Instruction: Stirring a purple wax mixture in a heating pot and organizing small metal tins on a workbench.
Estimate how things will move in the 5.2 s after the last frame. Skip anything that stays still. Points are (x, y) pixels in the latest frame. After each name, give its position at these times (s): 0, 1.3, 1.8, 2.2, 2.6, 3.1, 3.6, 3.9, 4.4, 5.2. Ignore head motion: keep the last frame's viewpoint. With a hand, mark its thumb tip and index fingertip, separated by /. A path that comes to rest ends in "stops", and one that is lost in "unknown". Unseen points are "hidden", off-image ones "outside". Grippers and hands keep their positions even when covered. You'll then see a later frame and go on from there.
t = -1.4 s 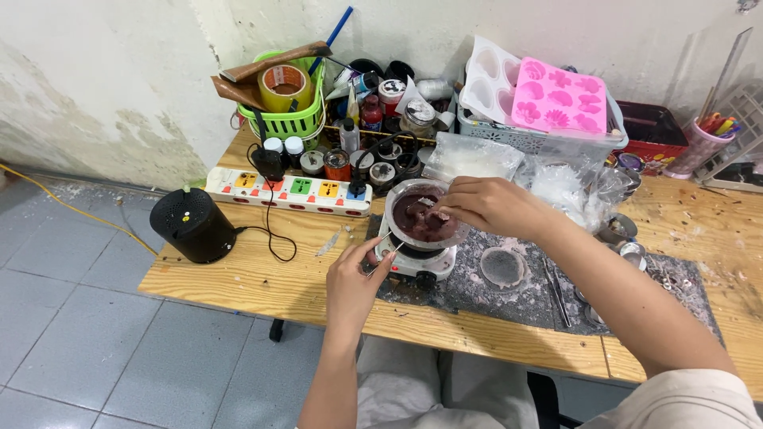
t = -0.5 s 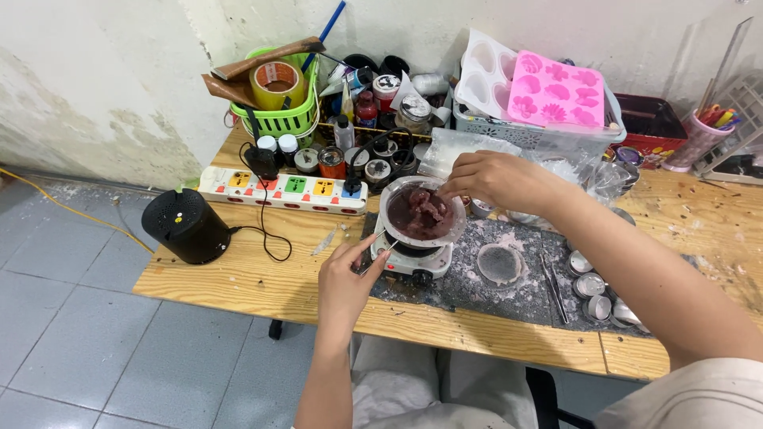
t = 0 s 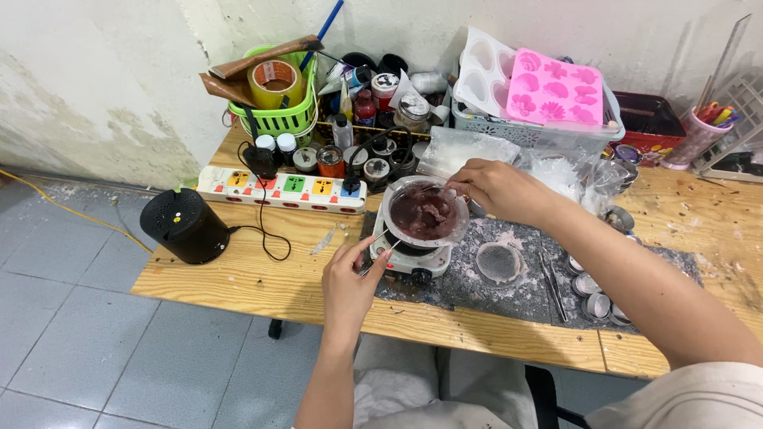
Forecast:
metal spoon: (439, 194) (443, 195) hidden hidden hidden (435, 224) (437, 208) (436, 198) (434, 187) hidden
right hand: (460, 190)/(450, 185) (439, 197)/(450, 209) (414, 192)/(429, 206) (414, 204)/(427, 204) (443, 223)/(434, 209) (449, 227)/(437, 217) (447, 213)/(443, 205) (443, 190)/(443, 197) (428, 181)/(430, 193) (412, 196)/(422, 203)

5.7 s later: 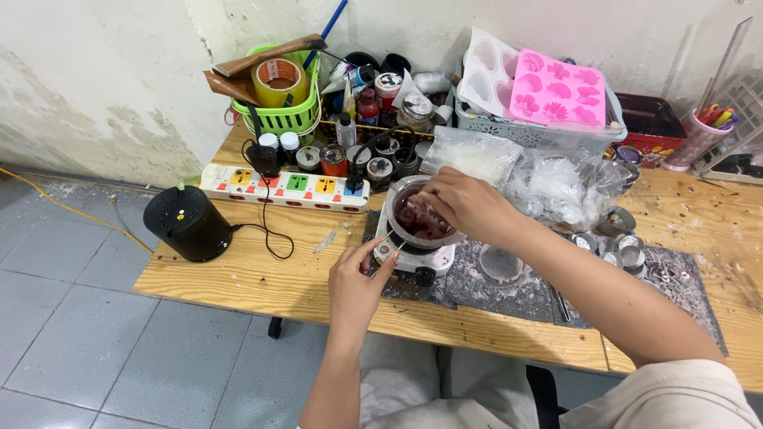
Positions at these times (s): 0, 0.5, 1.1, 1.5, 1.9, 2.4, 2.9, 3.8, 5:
right hand: (424, 201)/(428, 197) (459, 197)/(454, 196) (456, 200)/(449, 205) (448, 204)/(445, 206) (438, 207)/(444, 210) (432, 213)/(438, 212) (438, 190)/(440, 193) (463, 188)/(458, 188) (442, 211)/(442, 206)

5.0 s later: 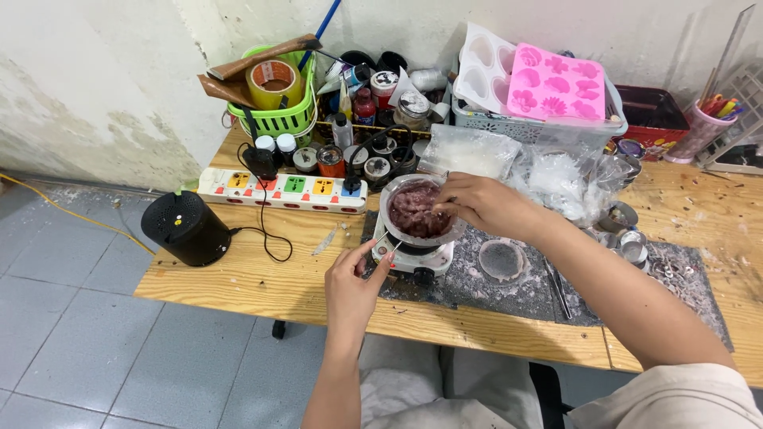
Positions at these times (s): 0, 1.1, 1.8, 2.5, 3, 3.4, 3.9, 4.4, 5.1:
metal spoon: (439, 205) (443, 185) (437, 189) (473, 182) stops
metal tweezers: (559, 291) (559, 291) (559, 291) (559, 291) (607, 268) (589, 248) (592, 253) (585, 264) (549, 261)
left hand: (390, 257)/(374, 241) (390, 262)/(374, 243) (389, 261)/(373, 242) (397, 259)/(375, 238) (423, 240)/(395, 214) (524, 271)/(526, 254) (541, 278)/(535, 268) (537, 268)/(541, 267) (522, 259)/(530, 259)
right hand: (439, 212)/(439, 207) (444, 179)/(445, 183) (441, 166)/(441, 183) (569, 224)/(562, 210) (572, 283)/(578, 276) (559, 279)/(566, 273) (564, 275)/(573, 262) (564, 282)/(583, 267) (547, 299)/(534, 287)

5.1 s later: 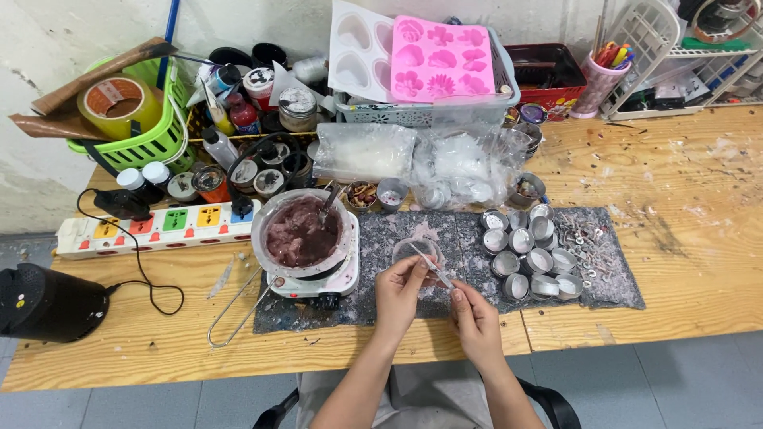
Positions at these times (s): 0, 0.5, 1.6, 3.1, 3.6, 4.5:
metal tweezers: (436, 269) (449, 275) (633, 240) (626, 259) stops
small round metal tin: (516, 287) (516, 287) (516, 287) (518, 288) (418, 289) hidden
left hand: (424, 261)/(434, 257) (431, 263)/(439, 259) (302, 221)/(301, 211) (506, 307)/(505, 283) (421, 310)/(410, 299) (445, 309)/(436, 282)
right hand: (456, 296)/(445, 284) (468, 290)/(446, 295) (635, 275)/(629, 268) (532, 285)/(540, 279) (431, 314)/(425, 300) (465, 273)/(461, 258)

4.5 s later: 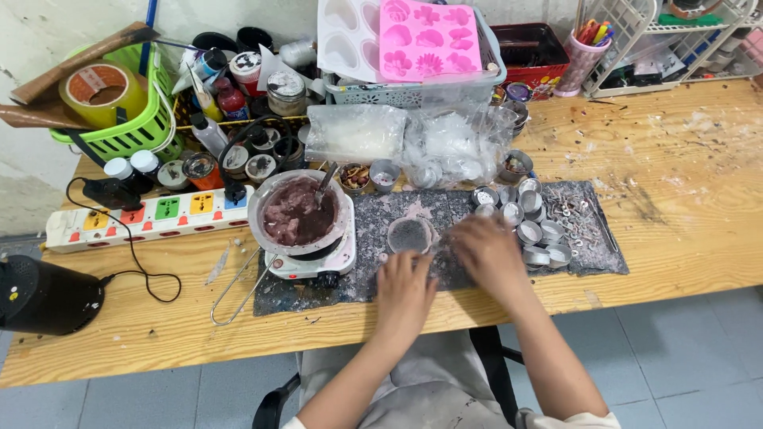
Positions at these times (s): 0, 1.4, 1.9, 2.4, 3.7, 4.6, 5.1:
small round metal tin: hidden (464, 247) (443, 250) (444, 249) (427, 269) stops
small round metal tin: hidden (497, 239) (479, 234) (464, 243) (450, 268) (440, 267) (466, 251)
left hand: (436, 283)/(426, 258) (472, 257)/(469, 233) (455, 262)/(447, 233) (458, 267)/(452, 233) (426, 284)/(424, 254) (423, 285)/(417, 249) (430, 280)/(425, 247)
right hand: (454, 247)/(451, 233) (503, 247)/(500, 236) (490, 249)/(490, 239) (473, 257)/(475, 251) (444, 285)/(438, 256) (434, 290)/(425, 258) (472, 247)/(471, 226)

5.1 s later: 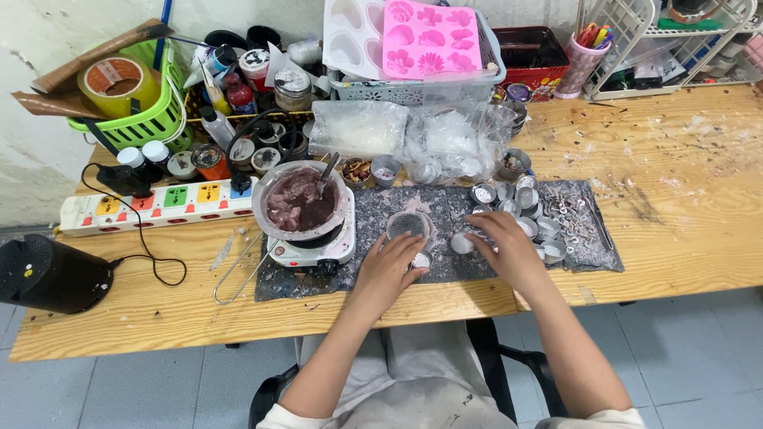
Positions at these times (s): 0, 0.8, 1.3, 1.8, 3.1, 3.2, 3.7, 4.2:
small round metal tin: (420, 260) (420, 257) (411, 260) (402, 262) (402, 262) (402, 262) (402, 262) hidden
small round metal tin: (461, 243) (456, 237) (450, 242) (458, 245) (428, 256) (428, 256) (414, 257) (404, 265)
small round metal tin: hidden hidden hidden hidden (480, 234) (476, 234) (440, 257) (422, 257)
left hand: (427, 272)/(423, 240) (436, 260)/(431, 232) (434, 243)/(440, 254) (440, 238)/(441, 255) (341, 188)/(329, 185) (312, 188)/(303, 184) (411, 273)/(409, 249) (400, 285)/(404, 251)
right hand: (468, 240)/(467, 219) (456, 252)/(453, 224) (450, 261)/(455, 232) (456, 263)/(467, 238) (476, 252)/(486, 231) (471, 251)/(481, 227) (437, 274)/(443, 243) (430, 275)/(428, 246)

